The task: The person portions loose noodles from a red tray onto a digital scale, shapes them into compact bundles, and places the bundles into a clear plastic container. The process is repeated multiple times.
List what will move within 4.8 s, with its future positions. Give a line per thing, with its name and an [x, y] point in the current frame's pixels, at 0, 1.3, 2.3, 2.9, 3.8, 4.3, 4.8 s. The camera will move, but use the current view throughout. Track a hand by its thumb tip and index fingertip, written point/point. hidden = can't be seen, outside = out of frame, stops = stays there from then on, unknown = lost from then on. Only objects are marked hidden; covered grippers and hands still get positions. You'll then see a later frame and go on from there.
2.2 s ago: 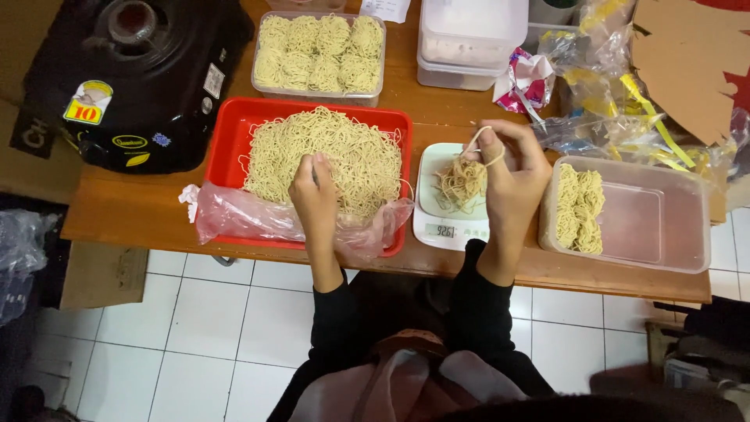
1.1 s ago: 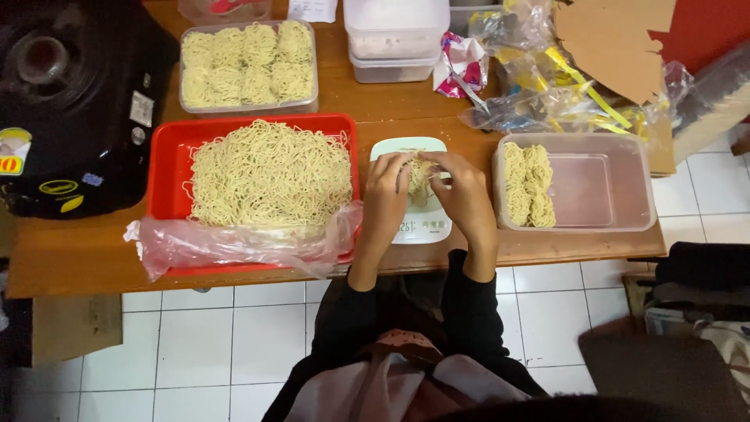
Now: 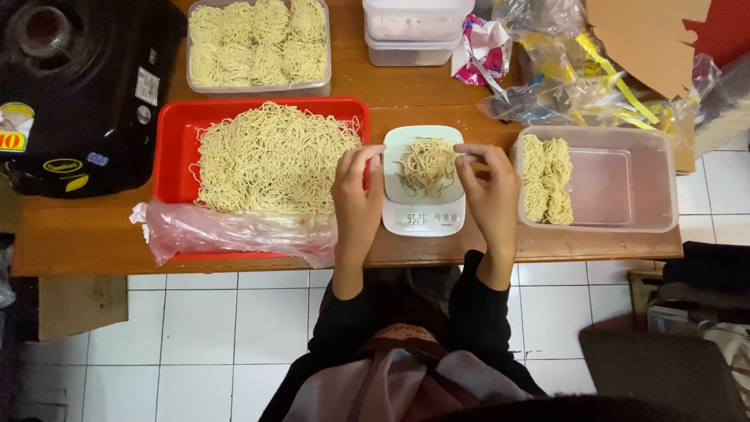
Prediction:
loose noodle strand: hidden hidden hidden hidden [320, 170] [357, 159] [346, 149]
left hand: [377, 160]/[385, 148] [440, 172]/[431, 139] [397, 150]/[404, 144] [395, 150]/[404, 147] [306, 172]/[313, 158] [345, 167]/[350, 168] [299, 158]/[309, 162]
right hand: [460, 158]/[457, 149] [454, 153]/[468, 158] [481, 149]/[475, 150] [478, 148]/[470, 151] [322, 173]/[326, 169] [384, 143]/[384, 141] [397, 142]/[397, 141]

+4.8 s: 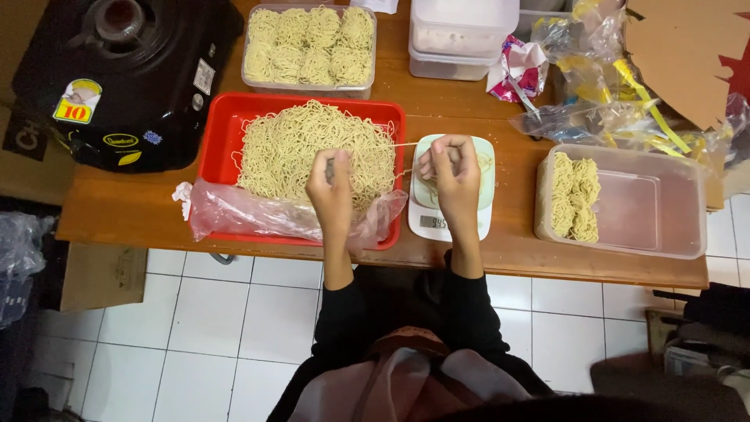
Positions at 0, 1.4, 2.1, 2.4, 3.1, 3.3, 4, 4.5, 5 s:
loose noodle strand: [387, 147] [491, 156] [439, 165] [431, 156] hidden hidden hidden hidden hidden
left hand: [341, 151]/[350, 157] [416, 177]/[414, 183] [424, 170]/[419, 172] [402, 163]/[403, 166] [438, 181]/[459, 178] [438, 177]/[456, 176] [419, 168]/[436, 160] [443, 177]/[459, 168] [439, 176]/[453, 162]
right hand: [438, 143]/[437, 143] [558, 157]/[558, 160] [451, 163]/[452, 169] [485, 151]/[480, 159] [515, 159]/[508, 158] [517, 161]/[508, 161] [496, 171]/[496, 169] [467, 179]/[472, 178] [470, 162]/[477, 165]

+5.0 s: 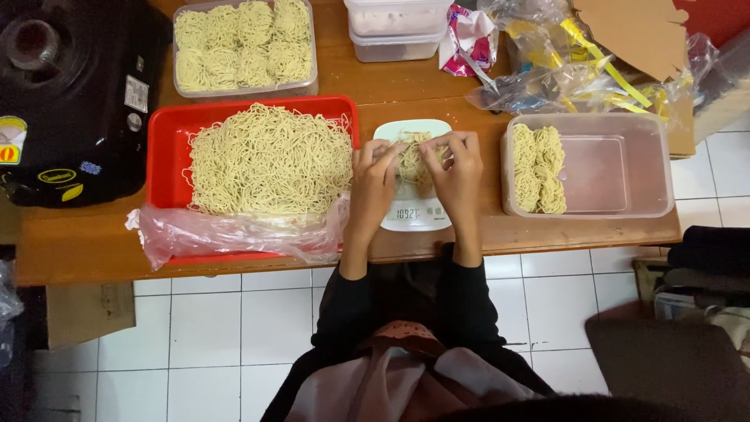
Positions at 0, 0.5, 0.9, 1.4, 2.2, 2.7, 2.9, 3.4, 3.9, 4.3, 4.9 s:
loose noodle strand: hidden hidden hidden hidden [421, 158] [399, 151] [407, 162] [355, 164] hidden hidden hidden
left hand: [395, 164]/[406, 149] [374, 158]/[383, 142] [373, 156]/[383, 144] [369, 156]/[381, 146] [419, 159]/[423, 159] [363, 149]/[370, 151] [378, 152]/[383, 158] [332, 150]/[338, 156] [312, 154]/[305, 149] [408, 148]/[414, 145] [384, 149]/[387, 141]
right hand: [423, 146]/[430, 149] [421, 154]/[427, 149] [410, 166]/[417, 157] [423, 155]/[426, 153] [423, 159]/[428, 154] [433, 159]/[430, 155] [432, 155]/[430, 153] [446, 139]/[444, 138] [438, 136]/[432, 134] [452, 151]/[447, 148] [441, 151]/[444, 134]

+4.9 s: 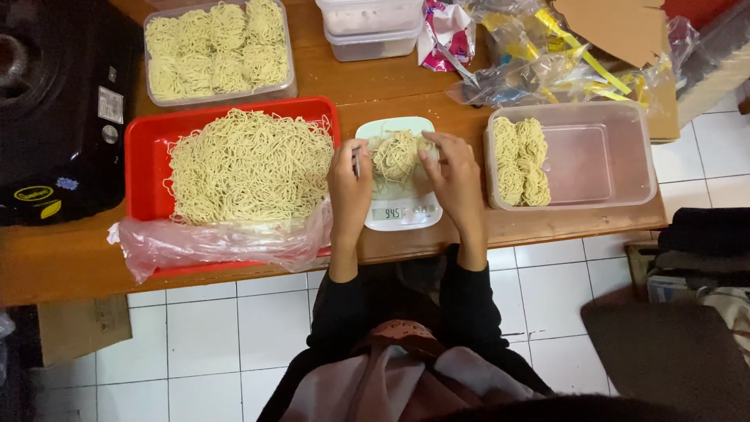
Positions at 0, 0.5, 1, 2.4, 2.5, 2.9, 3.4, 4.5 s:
portion of yellow noodles: [398, 157] [385, 161] [385, 161] [400, 149] [396, 149] [398, 150] [418, 133] [415, 145]
left hand: [365, 152]/[368, 143] [354, 156]/[354, 140] [259, 180]/[269, 168] [377, 161]/[380, 142] [376, 158]/[378, 142] [373, 159]/[373, 141] [389, 179]/[374, 154] [406, 148]/[401, 141]
right hand: [422, 151]/[424, 134] [384, 150]/[380, 142] [294, 188]/[298, 186] [398, 153]/[415, 129] [397, 159]/[407, 132] [393, 153]/[416, 122] [405, 136]/[430, 118] [412, 135]/[420, 123]

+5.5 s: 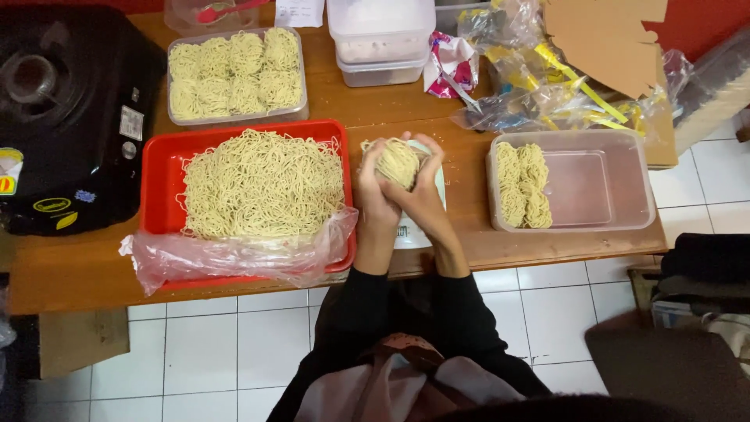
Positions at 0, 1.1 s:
left hand: [382, 142]/[390, 140] [404, 157]/[433, 127]
right hand: [378, 186]/[420, 134] [418, 156]/[396, 160]

